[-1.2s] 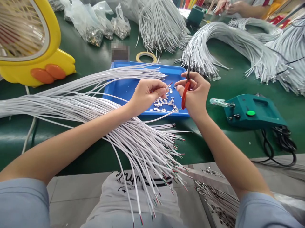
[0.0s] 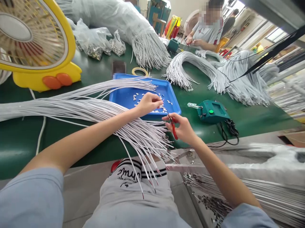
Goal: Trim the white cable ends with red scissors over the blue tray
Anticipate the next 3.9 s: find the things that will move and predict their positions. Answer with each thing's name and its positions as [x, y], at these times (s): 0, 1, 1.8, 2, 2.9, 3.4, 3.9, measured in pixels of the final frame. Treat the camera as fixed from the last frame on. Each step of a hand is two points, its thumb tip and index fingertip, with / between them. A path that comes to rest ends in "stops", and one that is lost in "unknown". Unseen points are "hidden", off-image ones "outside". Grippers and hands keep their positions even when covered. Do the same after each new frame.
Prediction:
red-handled scissors: [173, 127] [185, 131] [183, 109] stops
teal machine with green button and clip: [213, 112] [213, 112] [207, 114] [208, 116] [190, 128] [194, 126] [194, 126]
single white cable: [160, 104] [160, 107] [158, 105] [158, 104] [157, 114] [154, 117] [154, 117]
left hand: [163, 104]/[161, 108] [162, 106]/[162, 110] [162, 106]/[165, 104] [162, 106]/[165, 104] [160, 117]/[162, 114] [156, 119]/[157, 118] [156, 120]/[157, 118]
right hand: [164, 126]/[163, 121] [177, 133]/[179, 125] [204, 106]/[205, 100] [208, 110]/[208, 104] [178, 120]/[180, 113] [167, 122]/[168, 120] [167, 121]/[167, 122]

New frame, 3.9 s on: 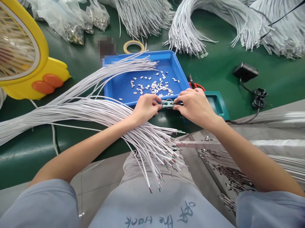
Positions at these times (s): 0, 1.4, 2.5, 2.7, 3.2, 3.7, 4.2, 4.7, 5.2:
red-handled scissors: [194, 85] [194, 85] [193, 89] [195, 82] [193, 84] [200, 69] [217, 56] [178, 66] [173, 72]
teal machine with green button and clip: [210, 106] [209, 110] [243, 84] stops
single white cable: [158, 103] [164, 99] [187, 136] hidden hidden hidden hidden hidden hidden
single white cable: hidden hidden hidden hidden hidden [146, 63] [178, 114] [152, 84] [156, 86]
left hand: [161, 106]/[162, 104] [168, 102]/[166, 100] [192, 135]/[182, 133] [174, 104]/[168, 103] [117, 72]/[116, 76] [146, 67]/[144, 74] [184, 118]/[184, 117] [162, 72]/[158, 72] [163, 78]/[161, 81]
right hand: [174, 105]/[175, 106] [209, 99]/[204, 91] [195, 73]/[190, 71] [196, 81]/[193, 77] [193, 83]/[193, 80] [198, 71]/[202, 61] [214, 45]/[209, 49] [169, 66]/[173, 53] [160, 75]/[165, 64]

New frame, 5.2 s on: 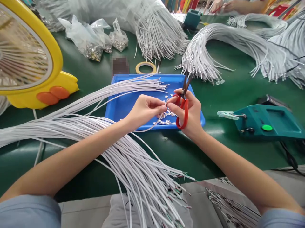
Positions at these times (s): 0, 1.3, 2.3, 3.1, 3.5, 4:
red-handled scissors: [183, 103] [191, 97] [189, 99] [184, 105] [185, 103] [178, 106]
single white cable: [161, 115] [164, 110] [164, 107] [166, 109] [163, 98] [159, 96]
left hand: [171, 108]/[168, 110] [171, 111]/[169, 110] [172, 111]/[165, 109] [171, 112]/[164, 112] [165, 100]/[166, 102] [162, 97]/[164, 98]
right hand: [167, 104]/[175, 93] [173, 100]/[180, 89] [172, 101]/[178, 91] [167, 105]/[175, 95] [169, 101]/[174, 91] [168, 108]/[169, 98]

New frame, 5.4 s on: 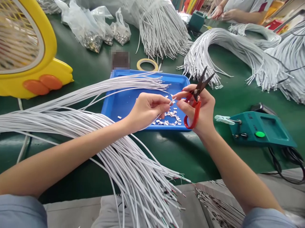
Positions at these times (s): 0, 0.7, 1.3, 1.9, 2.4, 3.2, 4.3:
red-handled scissors: [194, 101] [193, 104] [188, 106] [191, 100] [192, 99] [194, 103] [187, 112]
single white cable: [167, 107] [170, 108] [168, 109] [165, 99] [172, 108] [152, 131] [152, 131]
left hand: [171, 107]/[172, 109] [174, 112]/[172, 112] [172, 110]/[165, 110] [173, 105]/[168, 106] [184, 114]/[178, 117] [124, 55]/[115, 41] [116, 61]/[112, 58]
right hand: [175, 101]/[182, 91] [172, 104]/[180, 95] [169, 107]/[176, 97] [179, 97]/[184, 89] [181, 93]/[185, 88] [182, 97]/[185, 89] [176, 106]/[177, 98]

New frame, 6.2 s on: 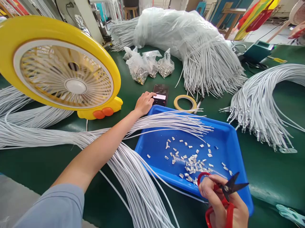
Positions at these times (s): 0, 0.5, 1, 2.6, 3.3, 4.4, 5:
red-handled scissors: [223, 196] [222, 194] [223, 192] [217, 192] [224, 207] [274, 201] [240, 219]
single white cable: [176, 189] [176, 189] [176, 189] [176, 189] [176, 189] [193, 187] [197, 170]
left hand: [151, 99]/[157, 97] [151, 98]/[155, 94] [152, 103]/[156, 94] [154, 98]/[155, 91] [171, 91]/[165, 87] outside/[207, 218] [223, 221]/[199, 196]
right hand: [203, 184]/[207, 180] [203, 182]/[207, 177] [204, 180]/[208, 175] [202, 179]/[204, 172] [211, 189]/[209, 177] [273, 190]/[270, 180] [210, 203]/[225, 189]

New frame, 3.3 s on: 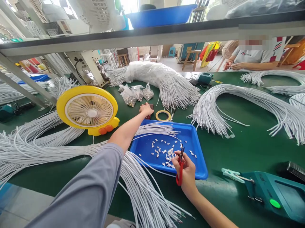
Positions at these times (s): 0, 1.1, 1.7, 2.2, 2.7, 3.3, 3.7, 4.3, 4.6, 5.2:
red-handled scissors: [181, 166] [201, 156] [183, 164] [176, 169] [177, 170] [177, 169] [195, 155] [183, 165] [181, 167] [179, 165]
single white cable: [160, 172] [168, 166] [168, 153] [164, 161] [166, 158] [165, 154] [169, 165] [169, 160] [168, 159] [166, 158]
left hand: [152, 109]/[148, 106] [172, 173]/[171, 172] [173, 165]/[168, 163] [165, 171]/[166, 170] [165, 167]/[164, 167] [165, 167]/[162, 166] [169, 176]/[167, 178] [167, 169]/[167, 169] stops
right hand: [172, 157]/[173, 154] [197, 148]/[198, 145] [169, 161]/[176, 153] [163, 167]/[170, 158] [166, 165]/[170, 160] [168, 163]/[172, 160] [185, 149]/[190, 147] [173, 160]/[175, 155] [170, 161]/[173, 156] [168, 161]/[172, 156]

